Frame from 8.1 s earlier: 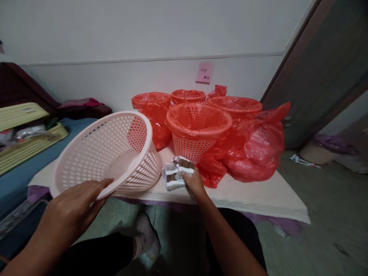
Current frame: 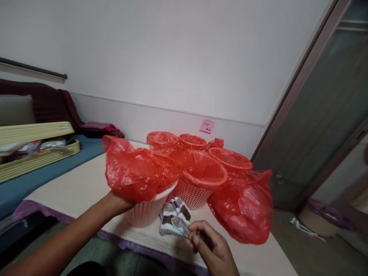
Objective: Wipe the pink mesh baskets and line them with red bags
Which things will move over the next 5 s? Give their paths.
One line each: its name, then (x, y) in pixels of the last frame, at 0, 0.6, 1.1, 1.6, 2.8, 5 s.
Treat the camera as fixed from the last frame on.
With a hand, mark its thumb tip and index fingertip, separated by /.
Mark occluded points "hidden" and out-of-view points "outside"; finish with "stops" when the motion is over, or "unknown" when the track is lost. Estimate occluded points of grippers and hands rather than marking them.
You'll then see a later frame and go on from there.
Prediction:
pink mesh basket: hidden (138, 198) (140, 194) (140, 194) (142, 195) (129, 199)
brown and white cloth: (175, 218) (162, 219) stops
red plastic bag: hidden (150, 172) (154, 162) (146, 171) (149, 176) (127, 226)
right hand: (193, 233)/(187, 232) (177, 182)/(174, 179) (168, 186)/(166, 190) (160, 196)/(156, 196) (169, 211)/(160, 201) unknown

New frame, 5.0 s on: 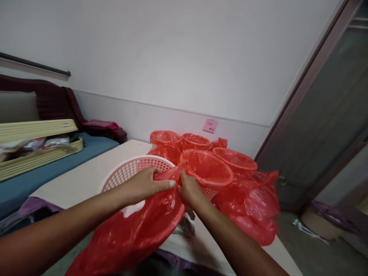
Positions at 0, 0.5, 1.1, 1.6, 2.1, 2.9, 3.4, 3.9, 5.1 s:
pink mesh basket: (141, 199) (144, 217) (145, 214) (145, 214) (147, 216) (148, 218) (146, 213) (146, 206) (143, 199)
red plastic bag: (138, 226) (150, 217) (157, 211) (156, 212) (156, 213) (151, 211) (148, 204) (149, 193) (146, 187)
left hand: (171, 182)/(169, 182) (141, 176)/(135, 176) (149, 157)/(144, 161) unknown

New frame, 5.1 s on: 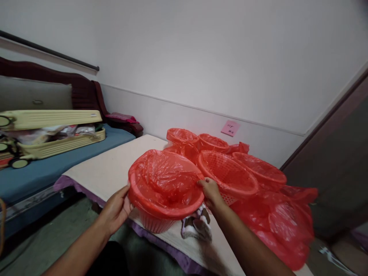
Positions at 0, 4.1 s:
pink mesh basket: (165, 194) (183, 224)
red plastic bag: (166, 182) (185, 222)
left hand: (134, 187)/(139, 182) (127, 223)/(134, 239)

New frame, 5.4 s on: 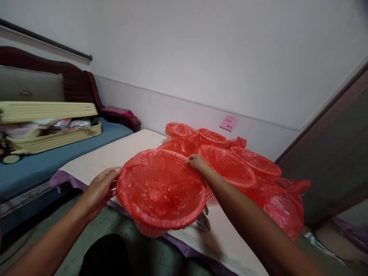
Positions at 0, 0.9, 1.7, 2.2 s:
pink mesh basket: (161, 195) (160, 181) (159, 175) (159, 175)
red plastic bag: (162, 189) (161, 168) (160, 163) (160, 163)
right hand: (184, 158)/(186, 162) (191, 163)/(192, 158) stops

